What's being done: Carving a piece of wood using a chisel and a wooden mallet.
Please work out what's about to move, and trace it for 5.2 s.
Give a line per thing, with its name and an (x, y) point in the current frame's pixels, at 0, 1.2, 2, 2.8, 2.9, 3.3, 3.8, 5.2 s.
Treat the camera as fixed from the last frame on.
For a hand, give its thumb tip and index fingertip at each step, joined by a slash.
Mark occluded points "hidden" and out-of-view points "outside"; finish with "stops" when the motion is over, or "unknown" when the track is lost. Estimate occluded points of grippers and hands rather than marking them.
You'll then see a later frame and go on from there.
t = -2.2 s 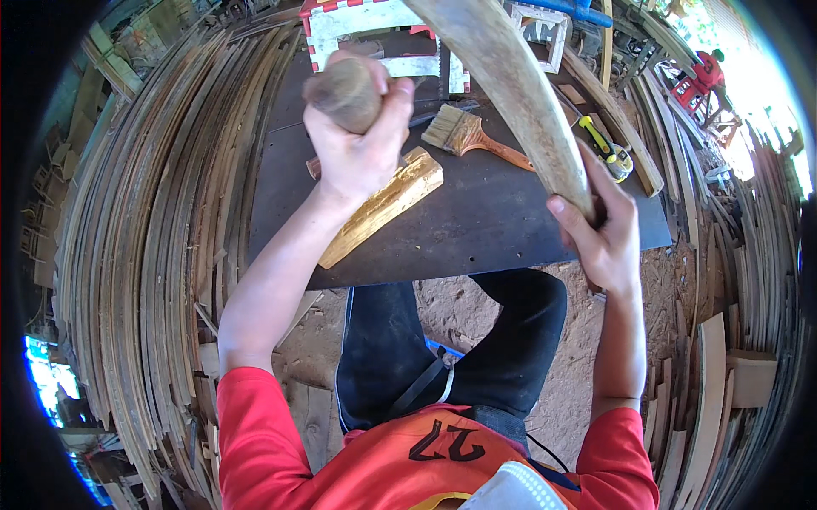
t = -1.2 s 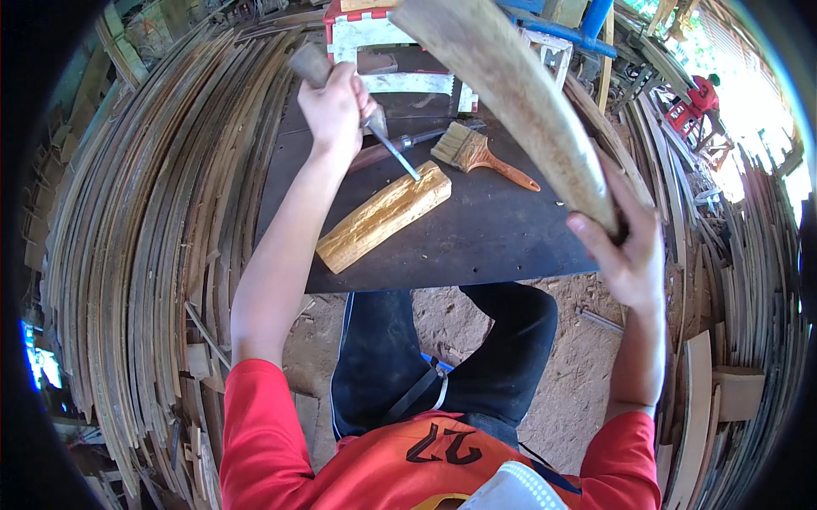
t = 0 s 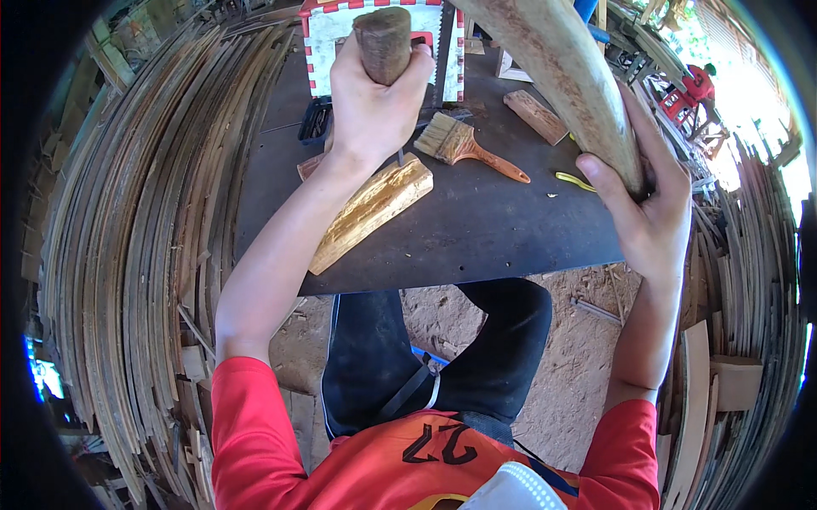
wood-handled chisel: (388, 79) (406, 167) (401, 99) (403, 91) (402, 90) (374, 93) (352, 106) (412, 130)
club-shaped wooden mallet: (581, 89) (571, 108) (659, 137) (659, 138) (550, 104) (569, 152) (524, 184) (517, 171)
left hand: (419, 49)/(406, 51) (456, 145)/(434, 146) (446, 101)/(438, 91) (449, 67)/(433, 66) (441, 67)/(426, 65) (386, 31)/(368, 51) (338, 34)/(328, 51) (467, 130)/(443, 127)
right hand: (583, 160)/(613, 86) (606, 223)/(649, 131) (606, 242)/(666, 134) (611, 178)/(654, 88) (583, 178)/(617, 94) (561, 186)/(568, 147) (528, 192)/(513, 194) (521, 195)/(508, 199)

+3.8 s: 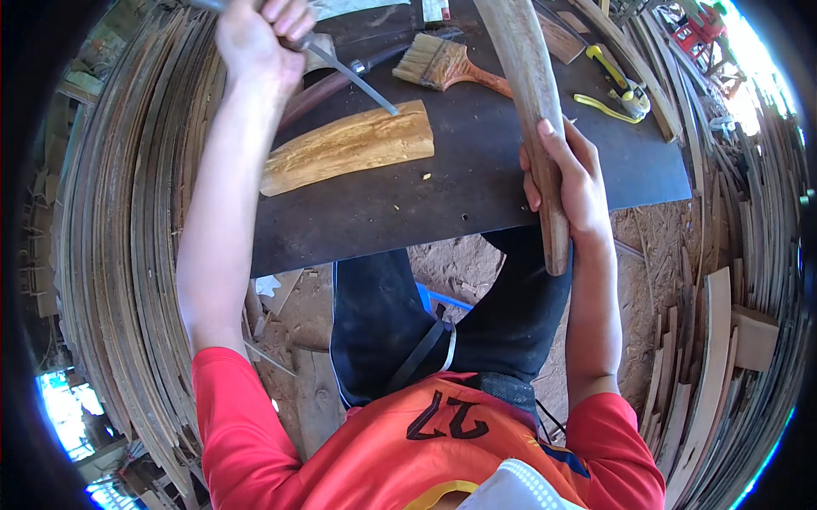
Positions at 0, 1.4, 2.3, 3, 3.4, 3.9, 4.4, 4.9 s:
wood-handled chisel: (304, 43) (347, 44) outside (455, 12) (440, 15) (413, 7) (343, 15) outside
club-shaped wooden mallet: (536, 108) (526, 92) hidden (693, 39) hidden (673, 46) (619, 53) (646, 48)
left hand: outside (437, 30)/(395, 31) (526, 2)/outside outside outside outside outside (453, 1)/(411, 0)

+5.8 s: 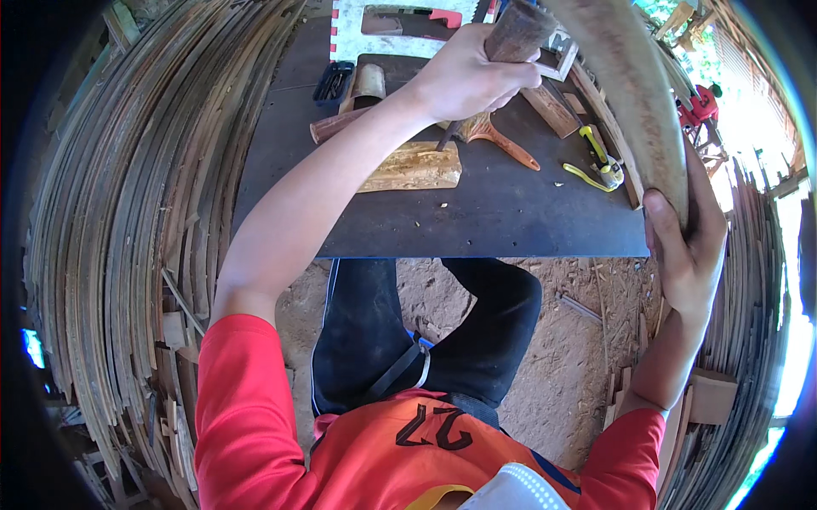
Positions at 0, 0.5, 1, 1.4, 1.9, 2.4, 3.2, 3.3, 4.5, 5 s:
wood-handled chisel: (493, 74) (485, 83) (485, 88) (482, 88) (491, 71) (469, 80) (463, 88) (463, 90) (441, 56) (389, 223)
club-shaped wooden mallet: (645, 115) (539, 183) (540, 208) (524, 239) (731, 153) (609, 105) (532, 225) (542, 211) (514, 217) (529, 203)
left hand: (541, 81)/(526, 73) (536, 69)/(513, 67) (540, 75)/(517, 69) (541, 73)/(521, 68) (536, 80)/(524, 73) (519, 73)/(503, 67) (530, 60)/(510, 51) (529, 57)/(509, 49) (486, 23)/(470, 24) (422, 253)/(402, 215)
right hand: (644, 194)/(665, 135) (538, 228)/(540, 205) (551, 278)/(570, 234) (573, 281)/(575, 227) (680, 217)/(699, 174) (650, 187)/(658, 136) (552, 289)/(571, 247) (552, 285)/(572, 244) (540, 272)/(551, 245) (551, 222)/(559, 214)

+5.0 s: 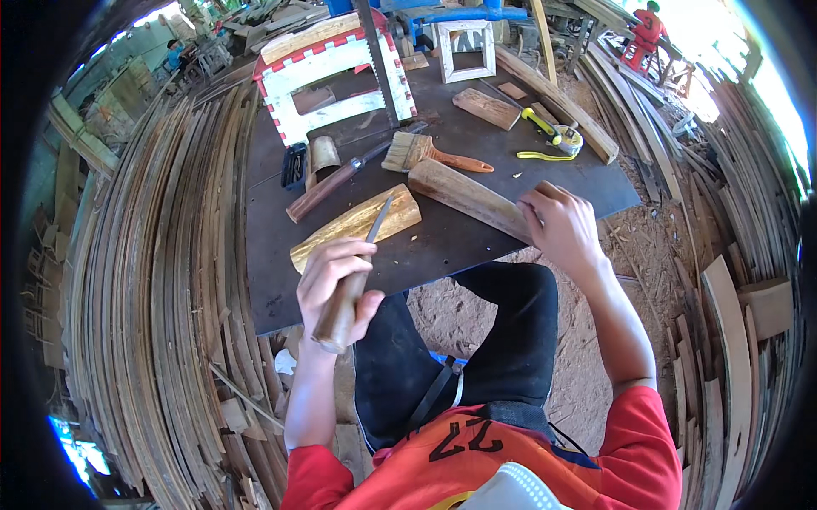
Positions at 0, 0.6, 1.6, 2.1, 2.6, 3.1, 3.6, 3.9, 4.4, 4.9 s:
wood-handled chisel: (354, 274) (332, 248) (431, 159) (488, 206) (507, 220) (419, 200) (416, 205) (422, 205) (440, 208) (429, 219)
yellowish block of wood: (355, 227) (355, 227) (375, 240) (354, 174) (362, 186) (372, 179) stops
left hand: (387, 289)/(363, 264) (381, 261)/(349, 210) (368, 266)/(346, 229) (363, 200)/(356, 195) (399, 136)/(389, 126) (353, 109)/(374, 111) (373, 104)/(388, 106) (370, 102)/(385, 108) (364, 101)/(379, 103) (365, 111)/(380, 110)
right hand: (516, 214)/(523, 204) (442, 225)/(447, 162) (408, 108)/(422, 120) (491, 180)/(497, 183) (505, 202)/(505, 211) (531, 165)/(499, 190) (494, 200)/(477, 212) (482, 200)/(464, 212) (487, 196)/(487, 199) (435, 207)/(443, 213)

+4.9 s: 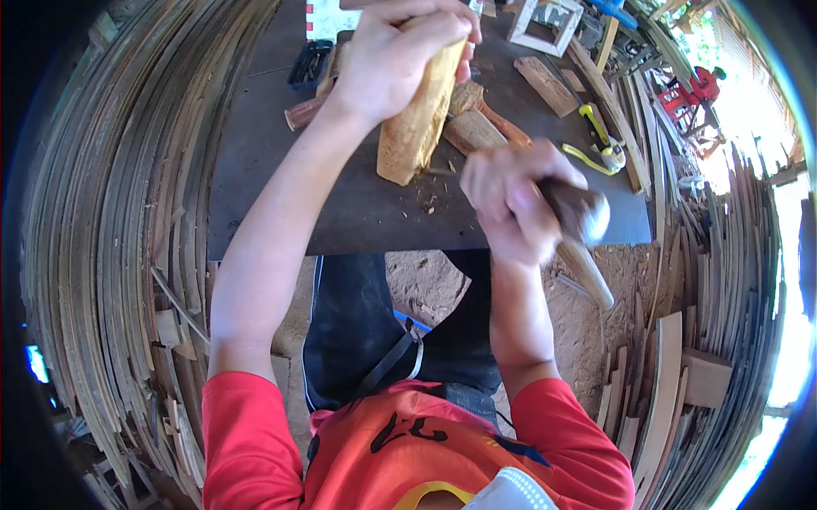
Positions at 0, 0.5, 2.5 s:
wood-handled chisel: (517, 194) (576, 213) (544, 193)
yellowish block of wood: (420, 102) (414, 102) (380, 89)
left hand: (460, 24)/(475, 32) (448, 8)/(465, 22) outside
right hand: (537, 185)/(533, 192) (660, 276)/(634, 262) (595, 183)/(563, 194)

